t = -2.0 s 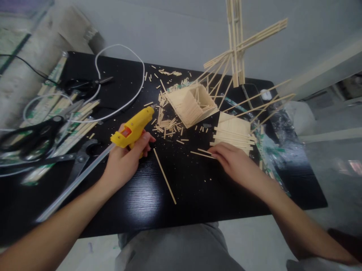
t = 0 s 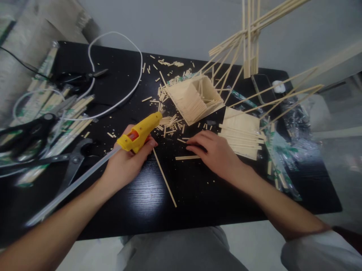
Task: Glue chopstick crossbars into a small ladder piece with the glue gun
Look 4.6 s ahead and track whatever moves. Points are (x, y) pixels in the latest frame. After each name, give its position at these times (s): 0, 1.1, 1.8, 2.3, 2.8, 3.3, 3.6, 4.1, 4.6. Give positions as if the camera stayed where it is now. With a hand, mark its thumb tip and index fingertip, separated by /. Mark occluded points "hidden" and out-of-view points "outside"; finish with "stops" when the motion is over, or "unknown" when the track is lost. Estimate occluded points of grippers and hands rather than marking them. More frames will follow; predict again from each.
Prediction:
yellow hot glue gun: (140, 133) (142, 137) (151, 145) (160, 154) (164, 155) (167, 154) (167, 155) (138, 131) (144, 140)
left hand: (155, 140)/(148, 139) (156, 143)/(152, 142) (162, 151)/(155, 145) (167, 161)/(161, 152) (171, 159)/(165, 152) (172, 159)/(167, 152) (172, 160)/(166, 153) (135, 148)/(130, 133) (153, 145)/(144, 149)
right hand: (187, 145)/(186, 146) (182, 156)/(182, 161) (185, 161)/(181, 164) (185, 159)/(183, 162) (184, 161)/(182, 163) (185, 161)/(181, 164) (185, 160)/(181, 164) (184, 160)/(182, 164) (185, 158)/(182, 160)

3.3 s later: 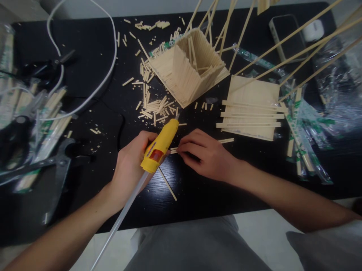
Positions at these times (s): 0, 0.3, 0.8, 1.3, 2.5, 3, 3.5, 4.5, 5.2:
yellow hot glue gun: (160, 146) (161, 146) (121, 123) (126, 133) (154, 139) (155, 140) stops
single wooden chopstick: (162, 172) (162, 172) (162, 172) (162, 172) (174, 169) stops
left hand: (167, 151)/(159, 143) (167, 152)/(159, 144) (121, 143)/(112, 127) (137, 139)/(130, 144) (171, 153)/(157, 142) (170, 152)/(158, 142) (171, 152)/(160, 143) (169, 154)/(160, 144) (167, 153)/(159, 143)

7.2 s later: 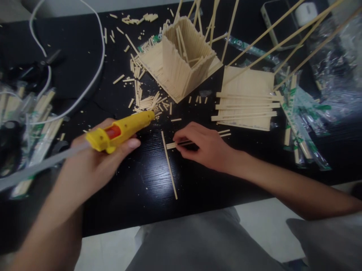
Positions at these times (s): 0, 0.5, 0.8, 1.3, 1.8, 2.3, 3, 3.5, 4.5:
yellow hot glue gun: (120, 131) (132, 150) (133, 150) (137, 150) (141, 149) (145, 149) (134, 152) (138, 152) (146, 152)
left hand: (136, 140)/(132, 137) (138, 154)/(133, 164) (142, 157)/(135, 161) (148, 157)/(136, 161) (152, 156)/(140, 160) (152, 155)/(143, 162) (146, 158)/(139, 158) (148, 159)/(140, 160) (153, 158)/(141, 161)

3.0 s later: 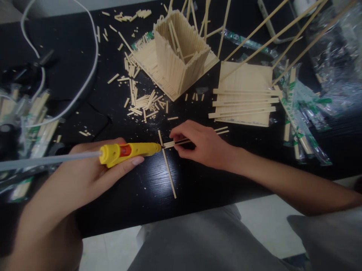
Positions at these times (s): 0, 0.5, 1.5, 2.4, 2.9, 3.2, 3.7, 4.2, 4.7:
yellow hot glue gun: (130, 152) (133, 152) (142, 152) (138, 152) (112, 141) (137, 135) (145, 139) (148, 139) (149, 139)
left hand: (141, 158)/(135, 158) (144, 159)/(136, 160) (148, 157)/(137, 161) (148, 157)/(136, 161) (128, 145)/(124, 146) (154, 149)/(146, 140) (159, 151)/(152, 141) stops

